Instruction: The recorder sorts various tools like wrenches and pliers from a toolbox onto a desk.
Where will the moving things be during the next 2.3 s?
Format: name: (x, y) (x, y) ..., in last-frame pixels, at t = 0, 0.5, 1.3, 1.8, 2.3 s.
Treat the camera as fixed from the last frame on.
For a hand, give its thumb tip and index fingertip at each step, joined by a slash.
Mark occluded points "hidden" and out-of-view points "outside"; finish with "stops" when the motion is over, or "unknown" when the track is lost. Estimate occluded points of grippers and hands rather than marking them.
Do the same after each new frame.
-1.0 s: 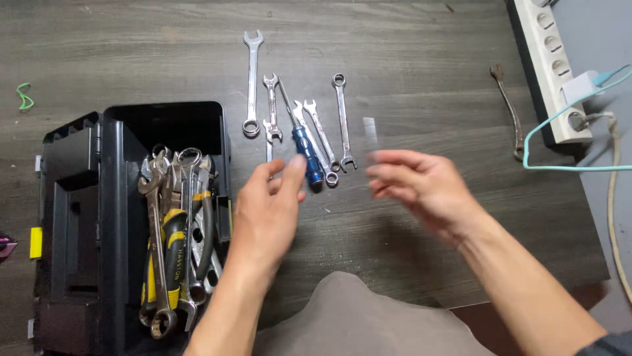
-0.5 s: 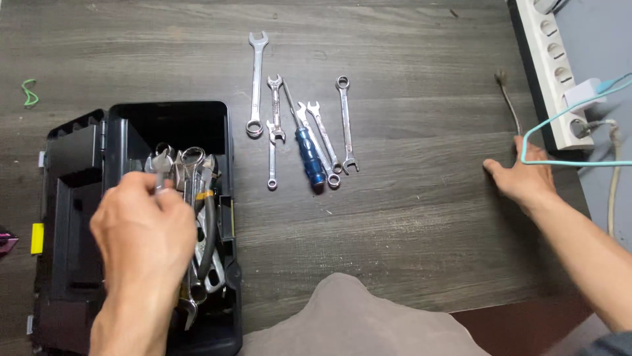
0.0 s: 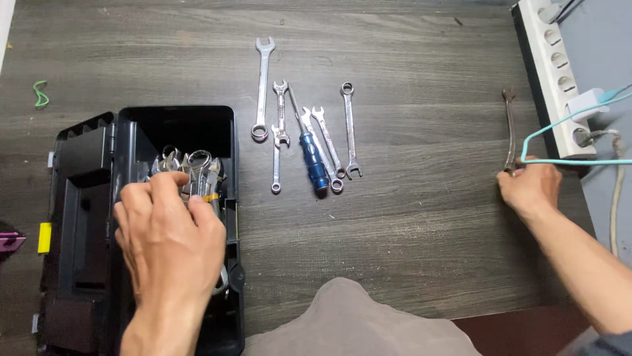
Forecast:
large tarnished combination wrench: (512, 133) (403, 153) (172, 201) (162, 213) (156, 203)
medium silver combination wrench: (351, 130) (351, 130) (351, 130) (351, 130) (366, 152)
left hand: (197, 199)/(178, 183) (276, 196)/(271, 185) (179, 210)/(170, 208) (225, 208)/(204, 190) (266, 212)/(250, 188)
right hand: (499, 174)/(519, 164) (436, 191)/(423, 185) (372, 227)/(367, 223) (361, 181)/(358, 138) (376, 185)/(383, 171)

